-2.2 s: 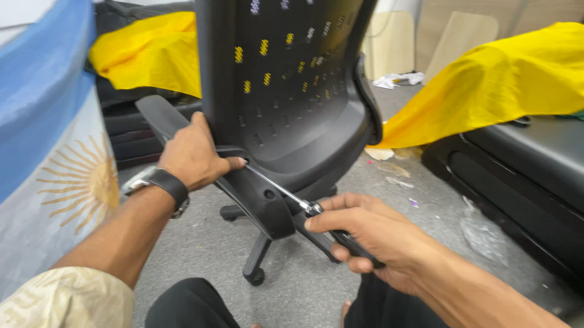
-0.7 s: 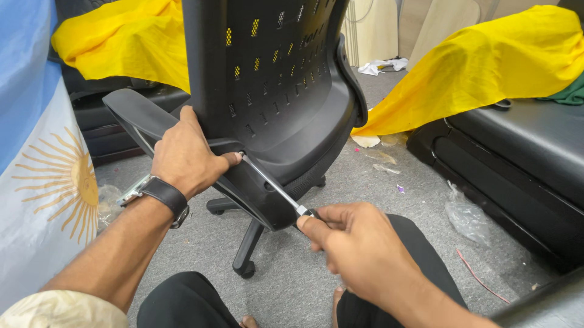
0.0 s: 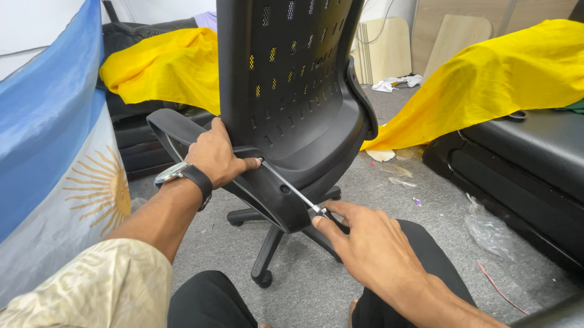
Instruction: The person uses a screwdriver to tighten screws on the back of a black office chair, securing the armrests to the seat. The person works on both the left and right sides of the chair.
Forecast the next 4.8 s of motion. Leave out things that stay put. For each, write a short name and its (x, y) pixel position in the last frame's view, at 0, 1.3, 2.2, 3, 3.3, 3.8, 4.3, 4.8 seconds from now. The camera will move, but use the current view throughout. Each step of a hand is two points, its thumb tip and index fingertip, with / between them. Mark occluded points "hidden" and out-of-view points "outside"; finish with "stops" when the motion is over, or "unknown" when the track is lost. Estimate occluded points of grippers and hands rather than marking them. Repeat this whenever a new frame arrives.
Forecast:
screwdriver with black handle: (318, 211) (330, 208) (331, 206) (332, 205) (332, 205) (330, 204) (325, 203) (335, 201)
left hand: (257, 164)/(222, 131) (264, 170)/(232, 138) (251, 132)/(230, 127) (249, 141)/(234, 133) stops
right hand: (317, 218)/(327, 204) (329, 212)/(336, 203) (343, 226)/(347, 211) (336, 224)/(336, 197) (334, 222)/(333, 199) (334, 224)/(332, 196) (329, 213)/(330, 210) (341, 217)/(352, 206)

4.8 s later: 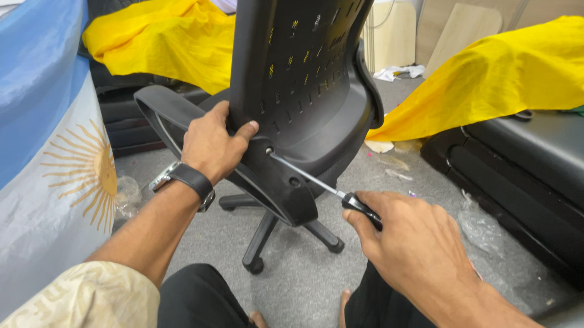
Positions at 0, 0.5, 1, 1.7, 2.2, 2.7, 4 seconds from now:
screwdriver with black handle: (347, 199) (338, 201) (335, 199) (351, 196) (333, 199) stops
right hand: (353, 218)/(365, 205) (352, 196)/(341, 219) (337, 212)/(347, 206) (345, 217)/(355, 208) (333, 204)/(344, 225) (332, 203)/(345, 201) (343, 213)/(346, 219)

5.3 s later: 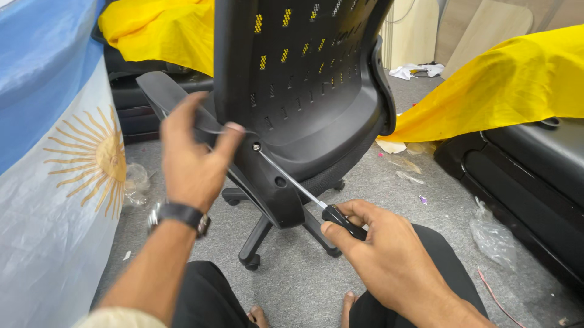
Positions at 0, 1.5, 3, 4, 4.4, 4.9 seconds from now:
screwdriver with black handle: (328, 211) (338, 196) (325, 188) (322, 177) (322, 183) (330, 175)
left hand: (235, 132)/(196, 100) (263, 156)/(255, 157) (279, 148)/(235, 162) (270, 146)/(222, 166) stops
right hand: (330, 232)/(337, 224) (342, 193)/(346, 210) (326, 197)/(335, 208) (324, 192)/(346, 191) (322, 166)/(310, 200) (337, 194)/(348, 175)

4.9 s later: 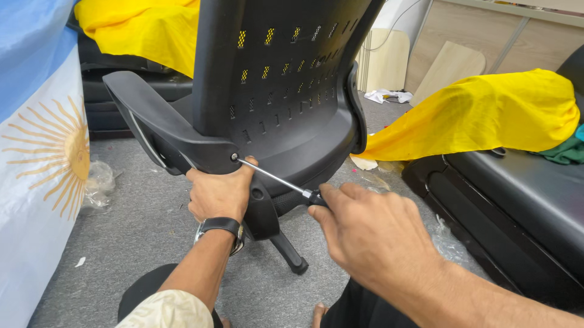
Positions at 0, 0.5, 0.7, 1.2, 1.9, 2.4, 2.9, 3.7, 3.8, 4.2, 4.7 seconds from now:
screwdriver with black handle: (311, 196) (305, 204) (305, 204) (306, 207) (310, 192) (289, 208) (296, 209) (308, 221) (306, 226) (306, 224) (298, 225)
left hand: (253, 161)/(204, 176) (250, 163)/(199, 178) (249, 162)/(197, 173) (249, 166)/(197, 179) (251, 164)/(199, 178) (248, 163)/(196, 176) (242, 168)/(187, 171) (241, 115)/(206, 117) (236, 110)/(199, 111) (234, 108)/(191, 112) (233, 105)/(196, 112)
right hand: (317, 216)/(328, 198) (315, 188)/(306, 222) (310, 220)/(313, 219) (299, 212)/(313, 216) (306, 208)/(314, 186) (286, 198)/(287, 227) (295, 213)/(288, 222) (303, 230)/(314, 218) (311, 242)/(316, 231) (310, 243)/(312, 220) (299, 226)/(293, 239)

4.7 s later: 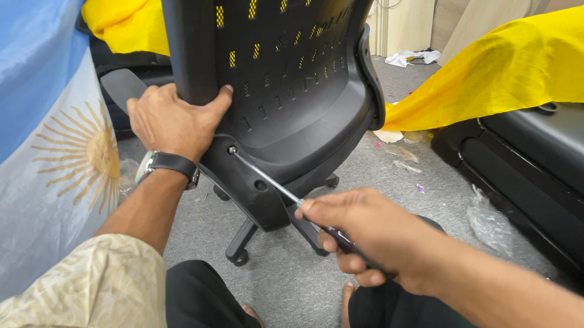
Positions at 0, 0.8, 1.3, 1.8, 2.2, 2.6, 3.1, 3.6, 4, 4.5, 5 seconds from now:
screwdriver with black handle: (305, 206) (310, 214) (305, 214) (317, 205) (317, 212) (310, 214) (303, 201) (306, 205) (300, 203) (306, 202) (303, 193)
right hand: (304, 208)/(303, 220) (310, 219)/(311, 228) (312, 223)/(309, 220) (302, 215)/(309, 191) (314, 221)/(316, 212) (316, 221)/(317, 218) (311, 191)/(304, 220) (302, 219)/(308, 203) (302, 203)/(304, 220) (301, 218)/(307, 212) (303, 195)/(309, 211)

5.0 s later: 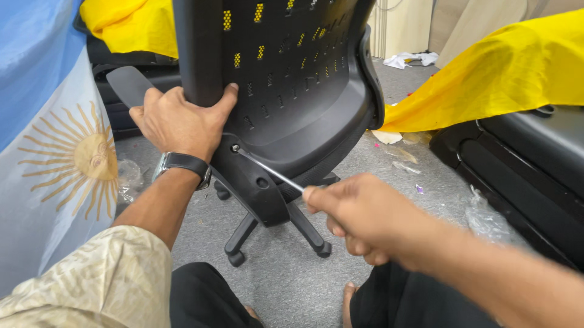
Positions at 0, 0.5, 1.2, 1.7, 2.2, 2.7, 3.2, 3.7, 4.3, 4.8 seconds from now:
screwdriver with black handle: (307, 193) (319, 197) (311, 206) (310, 198) (327, 188) (314, 205) (325, 196) (319, 196) (328, 199) (329, 207)
left hand: (237, 89)/(204, 106) (237, 89)/(206, 107) (236, 93)/(204, 109) (236, 90)/(203, 108) (237, 92)/(207, 110) (238, 90)/(207, 102) (243, 90)/(209, 105) (241, 91)/(211, 104) (242, 110)/(197, 111) (243, 122)/(195, 118)
right hand: (306, 195)/(311, 211) (320, 207)/(340, 202) (301, 219)/(310, 203) (315, 177)/(303, 217) (331, 205)/(343, 193) (321, 234)/(326, 222) (319, 207)/(333, 207) (318, 222)/(326, 193) (331, 219)/(335, 196) (334, 217)/(334, 200)

